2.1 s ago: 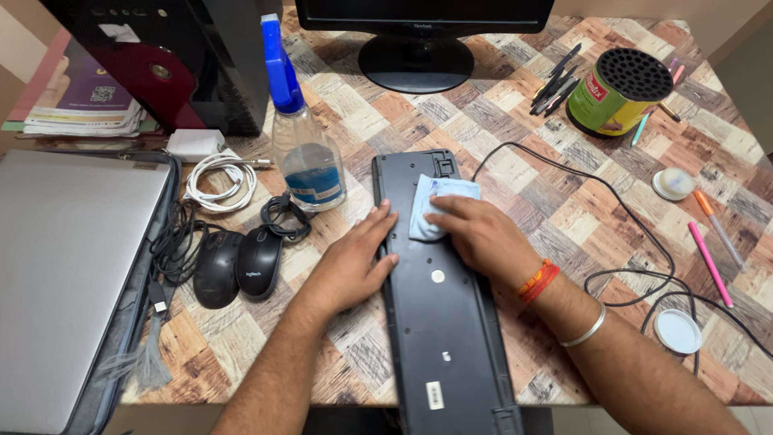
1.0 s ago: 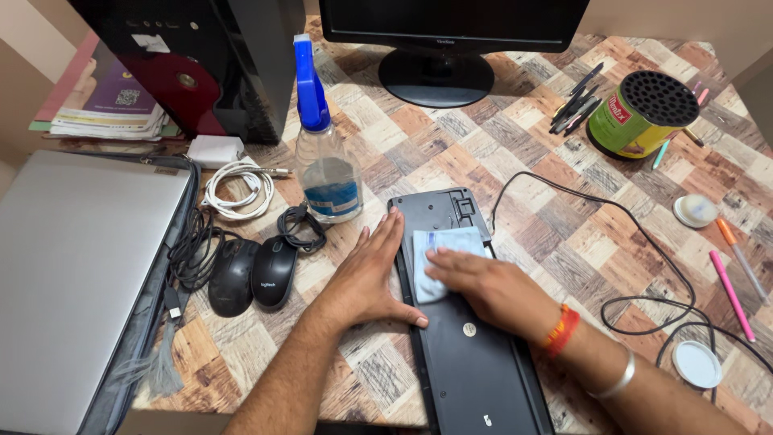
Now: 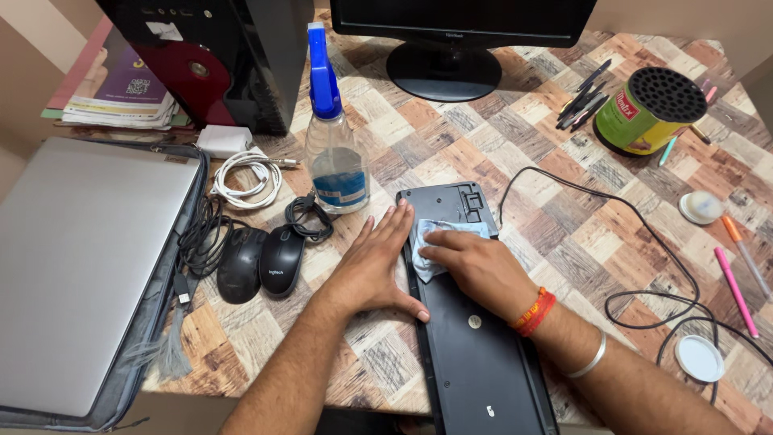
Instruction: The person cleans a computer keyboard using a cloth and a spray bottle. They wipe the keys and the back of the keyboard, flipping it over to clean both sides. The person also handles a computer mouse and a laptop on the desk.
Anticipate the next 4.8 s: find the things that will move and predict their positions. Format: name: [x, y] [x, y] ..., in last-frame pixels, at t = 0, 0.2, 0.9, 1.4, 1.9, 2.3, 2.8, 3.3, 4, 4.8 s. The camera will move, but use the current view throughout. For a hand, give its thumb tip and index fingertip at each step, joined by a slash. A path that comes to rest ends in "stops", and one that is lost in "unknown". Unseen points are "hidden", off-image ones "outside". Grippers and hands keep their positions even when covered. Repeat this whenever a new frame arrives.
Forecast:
black keyboard: [473, 324] [475, 326] [481, 327] [486, 330] [503, 350] stops
light blue cloth: [444, 244] [453, 262] [456, 274] [457, 290] [449, 267] [475, 227] [448, 266] [450, 301] [478, 212] [450, 240]
left hand: [423, 330]/[404, 204] [416, 334]/[406, 205] [412, 330]/[414, 209] [419, 326]/[424, 230] [432, 320]/[433, 242] [436, 325]/[431, 213] [434, 328]/[427, 208] [431, 328]/[423, 209] [439, 325]/[423, 209] [440, 324]/[421, 207]
right hand: [447, 264]/[425, 252] [464, 296]/[439, 289] [451, 305]/[430, 298] [468, 298]/[440, 283] [455, 318]/[437, 286] [487, 243]/[466, 225] [461, 279]/[442, 264] [470, 317]/[441, 307] [489, 242]/[464, 222] [467, 268]/[434, 251]

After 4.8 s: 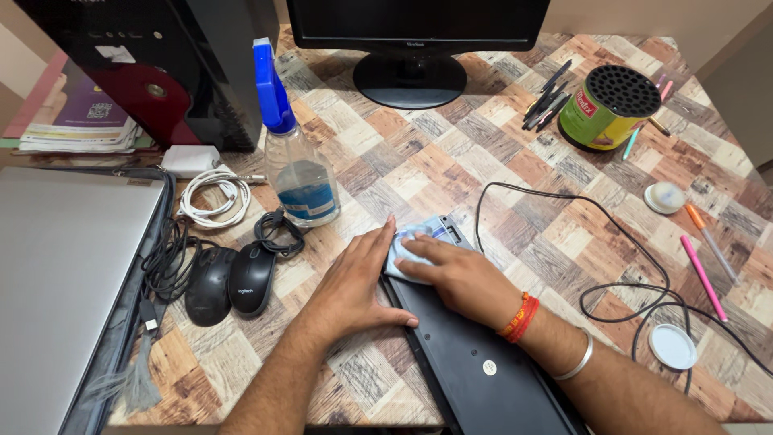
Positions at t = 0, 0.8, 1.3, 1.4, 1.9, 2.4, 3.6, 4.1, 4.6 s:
light blue cloth: [417, 248] [415, 249] [442, 312] [433, 274] [428, 271] [416, 265] [435, 233] [446, 268] [426, 248]
left hand: [414, 332]/[387, 216] [413, 340]/[385, 213] [410, 347]/[383, 215] [412, 336]/[381, 215] [412, 330]/[382, 214] [408, 341]/[385, 218] stops
right hand: [435, 274]/[402, 259] [442, 275]/[399, 266] [474, 311]/[433, 325] [461, 288]/[422, 288] [448, 295]/[412, 292] [434, 302]/[401, 299] [451, 262]/[414, 249] [463, 280]/[441, 290] [426, 292]/[396, 281]

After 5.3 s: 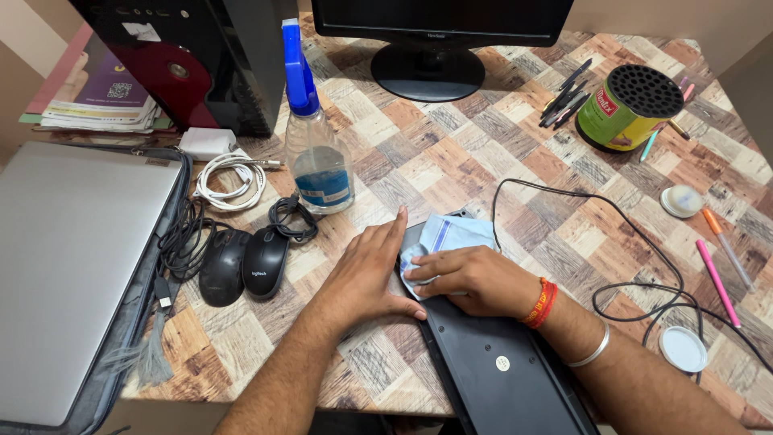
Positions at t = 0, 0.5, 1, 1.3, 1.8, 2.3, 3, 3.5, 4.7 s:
light blue cloth: [447, 248] [456, 232] [458, 227] [453, 240] [453, 241] [457, 231] [457, 252] [454, 248] [457, 241]
right hand: [442, 295]/[421, 292] [444, 280]/[414, 267] [448, 262]/[424, 246] [446, 288]/[412, 274] [445, 286]/[414, 276] [448, 273]/[416, 252] [454, 291]/[431, 291] [429, 296]/[413, 280] [446, 276]/[416, 265]

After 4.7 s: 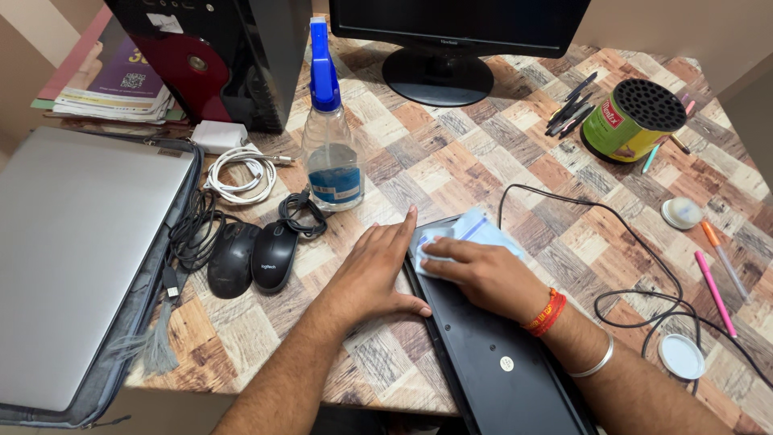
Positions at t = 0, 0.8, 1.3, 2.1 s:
light blue cloth: [465, 242] [461, 268] [435, 251] [459, 267]
right hand: [454, 276]/[424, 264] [461, 306]/[423, 299] [446, 281]/[422, 269] [453, 300]/[418, 295]

